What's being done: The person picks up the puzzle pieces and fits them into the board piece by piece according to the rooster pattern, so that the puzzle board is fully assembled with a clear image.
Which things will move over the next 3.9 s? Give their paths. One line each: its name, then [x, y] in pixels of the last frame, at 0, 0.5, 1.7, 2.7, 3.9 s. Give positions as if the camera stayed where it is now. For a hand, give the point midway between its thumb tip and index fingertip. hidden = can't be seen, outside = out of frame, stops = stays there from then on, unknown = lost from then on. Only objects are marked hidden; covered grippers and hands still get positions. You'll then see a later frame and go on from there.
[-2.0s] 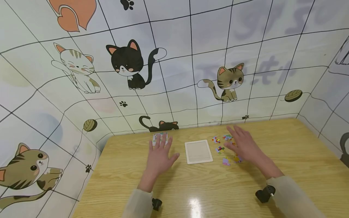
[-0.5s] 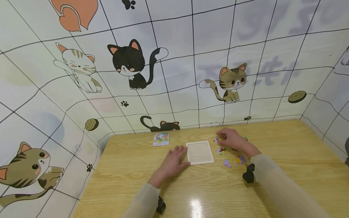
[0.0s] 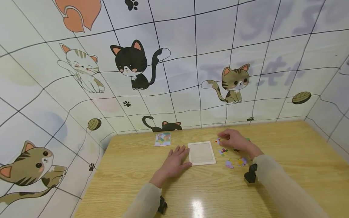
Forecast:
lilac puzzle piece with red and yellow spots: [219, 142] [219, 141] [221, 140] [214, 135] [195, 146]
right hand: [221, 139] [221, 140] [223, 141] [217, 132] [198, 144]

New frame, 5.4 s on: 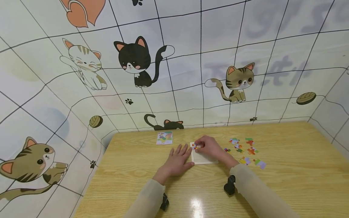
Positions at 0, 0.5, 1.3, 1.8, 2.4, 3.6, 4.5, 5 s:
right hand: [198, 148] [197, 148] [204, 142] [227, 134] [238, 135] [238, 140] [237, 142] [234, 138]

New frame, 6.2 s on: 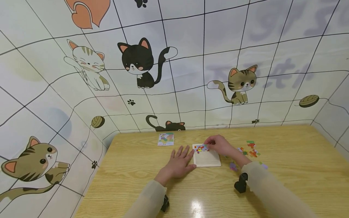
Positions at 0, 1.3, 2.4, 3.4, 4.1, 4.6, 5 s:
right hand: [208, 146] [206, 148] [205, 150] [205, 150] [204, 150] [203, 149] [216, 143]

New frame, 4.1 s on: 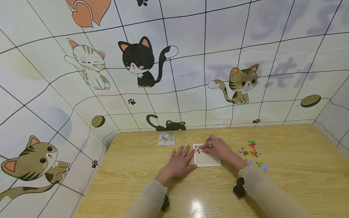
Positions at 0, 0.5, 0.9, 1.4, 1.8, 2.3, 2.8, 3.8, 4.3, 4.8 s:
green and red puzzle piece: [252, 144] [252, 144] [252, 144] [252, 144] [252, 144] [252, 143] [251, 142] [250, 137] [230, 141] [217, 144]
right hand: [205, 150] [204, 149] [217, 142] [244, 137] [255, 140] [253, 143] [252, 144] [249, 137] [229, 139] [218, 142]

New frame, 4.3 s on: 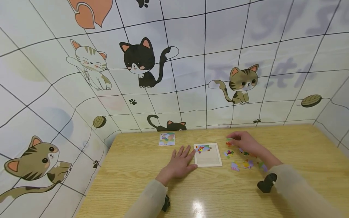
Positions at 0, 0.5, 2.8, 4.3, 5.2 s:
green and red puzzle piece: [230, 142] [218, 145] [213, 148] stops
right hand: [230, 140] [219, 143] [215, 148] stops

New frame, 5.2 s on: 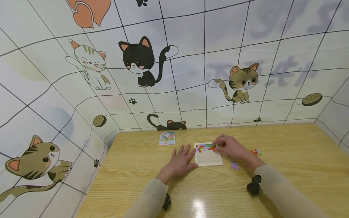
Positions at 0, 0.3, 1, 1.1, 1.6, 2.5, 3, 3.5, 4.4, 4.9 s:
lilac puzzle piece with dark red and green patches: hidden [229, 153] [229, 152] [229, 152] [229, 152] [230, 152] [225, 150] [209, 151] [201, 152] [202, 153]
right hand: [216, 148] [223, 145] [232, 151] [232, 152] [232, 152] [233, 153] [228, 150] [213, 151] [204, 151] [203, 153]

